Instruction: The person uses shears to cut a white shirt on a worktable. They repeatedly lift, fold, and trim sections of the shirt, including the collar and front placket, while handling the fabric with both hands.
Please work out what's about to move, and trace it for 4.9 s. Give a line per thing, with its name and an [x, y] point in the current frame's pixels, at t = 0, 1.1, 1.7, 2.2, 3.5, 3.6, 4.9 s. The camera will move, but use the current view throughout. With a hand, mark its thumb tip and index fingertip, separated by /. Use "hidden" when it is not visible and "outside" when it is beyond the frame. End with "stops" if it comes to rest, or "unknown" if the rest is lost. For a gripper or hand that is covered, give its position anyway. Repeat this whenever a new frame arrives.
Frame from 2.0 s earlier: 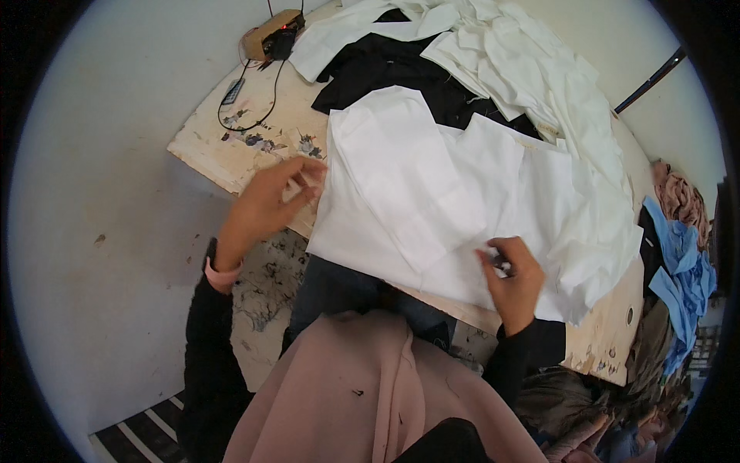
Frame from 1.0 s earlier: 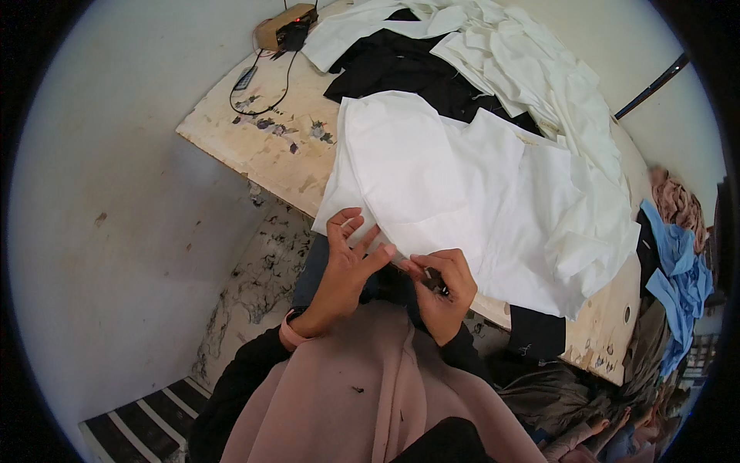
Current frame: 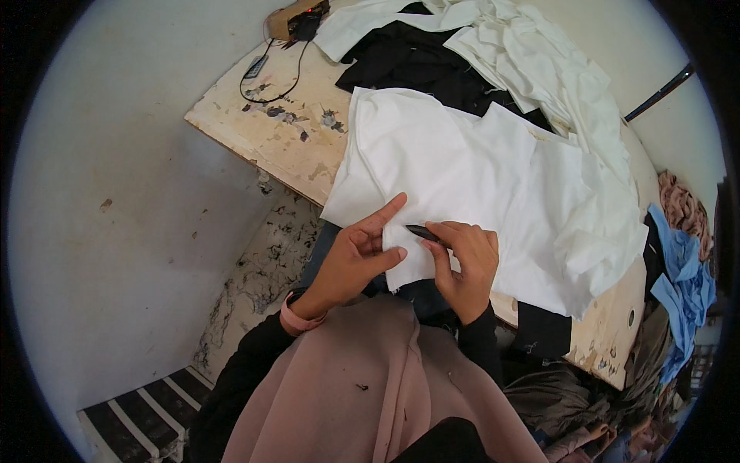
small black thread snips: [429, 235] [442, 315] [480, 258] [493, 248] [457, 283] [451, 283] [460, 236]
left hand: [407, 255]/[405, 199] [354, 183]/[399, 171] [434, 262]/[432, 231] [430, 253]/[460, 220] [297, 210]/[262, 172] [304, 222]/[267, 180] [423, 289]/[448, 260]
right hand: [426, 241]/[431, 222] [404, 293]/[415, 267] [477, 260]/[470, 240] [472, 244]/[487, 247] [439, 280]/[442, 260] [435, 279]/[437, 258] [445, 217]/[463, 206]

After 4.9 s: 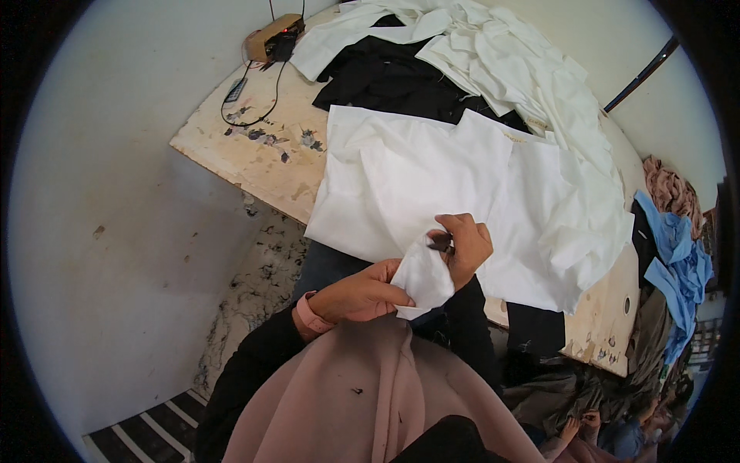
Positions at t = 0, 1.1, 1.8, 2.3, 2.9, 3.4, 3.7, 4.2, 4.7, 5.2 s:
white button-up shirt: [476, 199] [477, 200] [472, 203] [475, 199] [476, 202] [460, 203] [467, 205] [449, 197] [450, 194] [450, 190]
small black thread snips: [442, 243] [465, 248] [460, 294] [425, 280] [592, 196] [623, 287] [605, 250] [488, 263] [491, 272] [438, 235]
left hand: [409, 298]/[432, 268] [407, 289]/[426, 240] [416, 282]/[430, 243] [417, 283]/[422, 252] [241, 184]/[253, 156] [347, 214]/[340, 177] [347, 206]/[338, 175] [327, 171]/[321, 172] [375, 207]/[353, 169] [392, 269]/[380, 225]
right hand: [425, 227]/[442, 214] [450, 250]/[465, 237] [433, 292]/[434, 266] [430, 283]/[426, 263] [581, 193]/[593, 194] [625, 276]/[625, 282] [597, 238]/[607, 217] [488, 267]/[483, 237] [463, 249]/[476, 227] [399, 232]/[412, 228]

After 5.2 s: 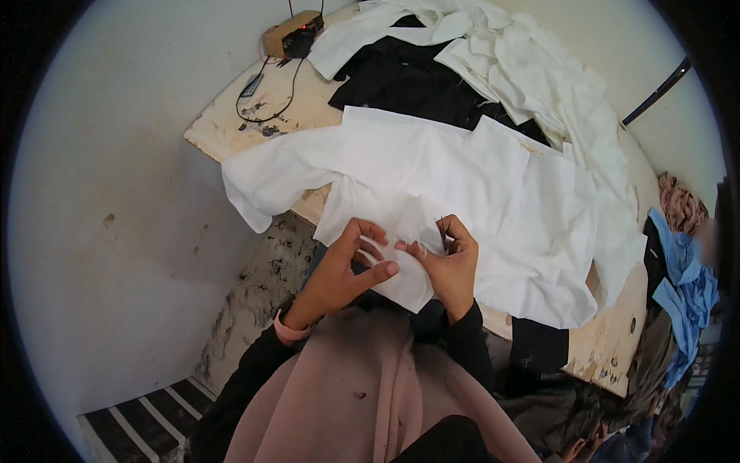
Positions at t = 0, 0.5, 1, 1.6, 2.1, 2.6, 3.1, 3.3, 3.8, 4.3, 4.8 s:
white button-up shirt: [462, 199] [467, 203] [462, 203] [465, 203] [467, 206] [472, 207] [484, 211] [486, 213] [471, 208] [457, 209] [466, 205]
small black thread snips: [447, 244] [447, 266] [437, 308] [429, 321] [449, 280] [472, 285] [441, 332] [434, 316] [416, 341] [429, 319] [502, 275]
left hand: [399, 277]/[389, 230] [379, 264]/[369, 229] [411, 260]/[379, 201] [402, 250]/[386, 204] [412, 271]/[400, 219] [415, 269]/[411, 223] [387, 241]/[416, 214] [387, 240]/[424, 221] [358, 224]/[421, 216] [390, 239]/[444, 242] [458, 312]/[469, 271]
right hand: [409, 239]/[422, 235] [434, 261]/[440, 235] [417, 295]/[426, 265] [409, 316]/[411, 293] [440, 287]/[453, 264] [453, 280]/[468, 264] [430, 332]/[430, 306] [426, 324]/[427, 291] [412, 336]/[407, 311] [429, 315]/[433, 282] [486, 264]/[471, 279]

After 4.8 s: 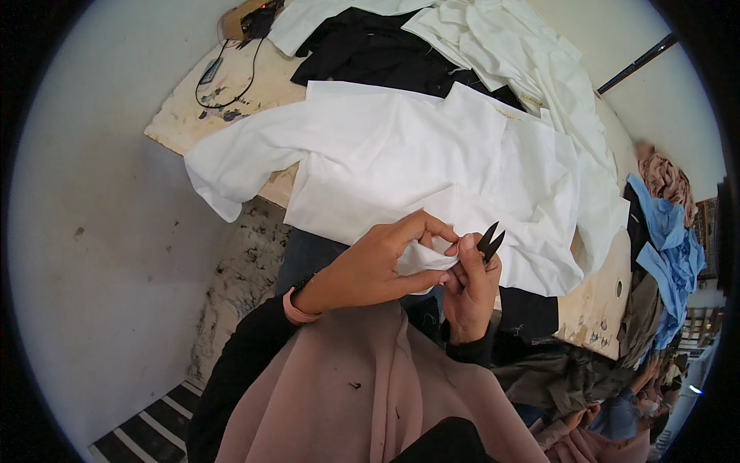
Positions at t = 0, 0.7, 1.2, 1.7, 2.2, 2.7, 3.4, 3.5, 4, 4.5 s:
white button-up shirt: [445, 174] [459, 177] [455, 175] [455, 178] [454, 178] [453, 180] [449, 181] [449, 182] [447, 186] [429, 202]
small black thread snips: [488, 245] [481, 269] [473, 256] [457, 270] [456, 271] [455, 317] [433, 260] [429, 258] [471, 277] [497, 289]
left hand: [445, 287]/[453, 244] [434, 270]/[447, 228] [425, 263]/[442, 229] [422, 269]/[450, 233] [422, 277]/[455, 239] [409, 212]/[418, 155] [400, 196]/[394, 146] [402, 196]/[396, 146] [402, 200]/[388, 141] [335, 210]/[320, 157]
right hand: [470, 235]/[455, 251] [441, 258]/[458, 246] [456, 248]/[462, 245] [441, 264]/[450, 264] [437, 268]/[447, 265] [438, 319]/[426, 297] [442, 269]/[446, 248] [439, 267]/[443, 246] [568, 254]/[584, 248] [500, 290]/[507, 258]

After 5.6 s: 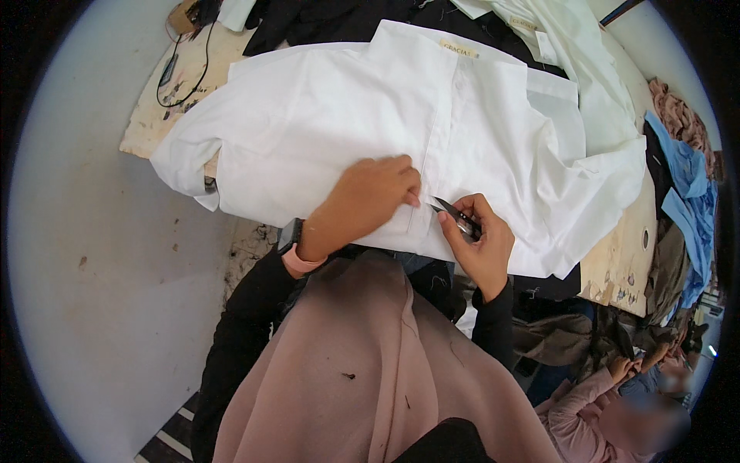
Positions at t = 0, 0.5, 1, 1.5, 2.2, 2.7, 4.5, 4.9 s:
white button-up shirt: [416, 145] [426, 146] [416, 154] stops
small black thread snips: [458, 218] [440, 218] [462, 235] [455, 229] [447, 226] [437, 224] [457, 243] [463, 237]
left hand: [409, 192]/[407, 184] [417, 242]/[423, 174] [411, 254]/[415, 185] [413, 215]/[408, 199] [405, 193]/[403, 189] [405, 209]/[398, 198] [399, 212]/[390, 205] [405, 206]/[403, 199]
right hand: [441, 213]/[459, 211] [430, 220]/[448, 219] [445, 230]/[460, 232] [443, 226]/[458, 226] [438, 224]/[452, 226] [431, 224]/[445, 226] [444, 238]/[456, 237] [452, 232]/[460, 229]

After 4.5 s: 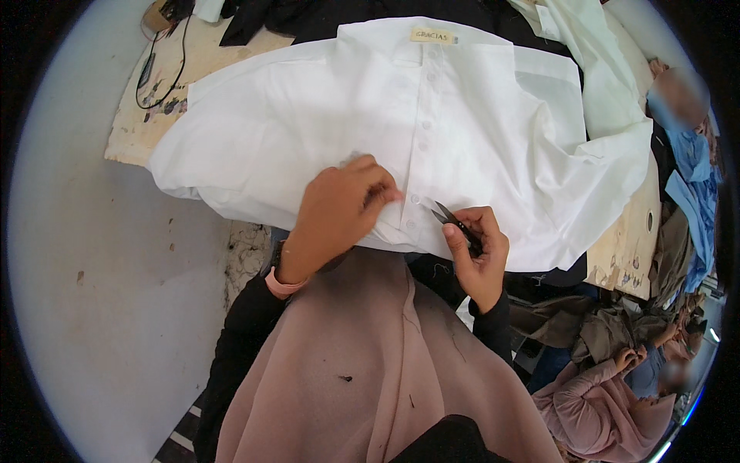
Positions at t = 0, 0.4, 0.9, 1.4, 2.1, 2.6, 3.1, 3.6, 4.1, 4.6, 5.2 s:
small black thread snips: [459, 227] [465, 220] [467, 206] [442, 162] [450, 144] [459, 167] [449, 165] [466, 73] [452, 89] [449, 67] [461, 69]
left hand: [397, 196]/[386, 188] [403, 189]/[399, 182] [392, 147]/[385, 142] [411, 129]/[422, 110] [417, 119]/[408, 115] [402, 107]/[392, 103] [392, 89]/[385, 76] [429, 78]/[434, 63] [419, 55]/[419, 55] [414, 51]/[415, 52] [422, 51]/[419, 46]
right hand: [446, 222]/[458, 219] [454, 215]/[462, 211] [454, 198]/[466, 197] [434, 161]/[450, 165] [440, 139]/[457, 147] [445, 155]/[458, 163] [436, 156]/[452, 164] [462, 72]/[471, 82] [439, 84]/[455, 89] [440, 67]/[460, 68] [445, 62]/[462, 68]

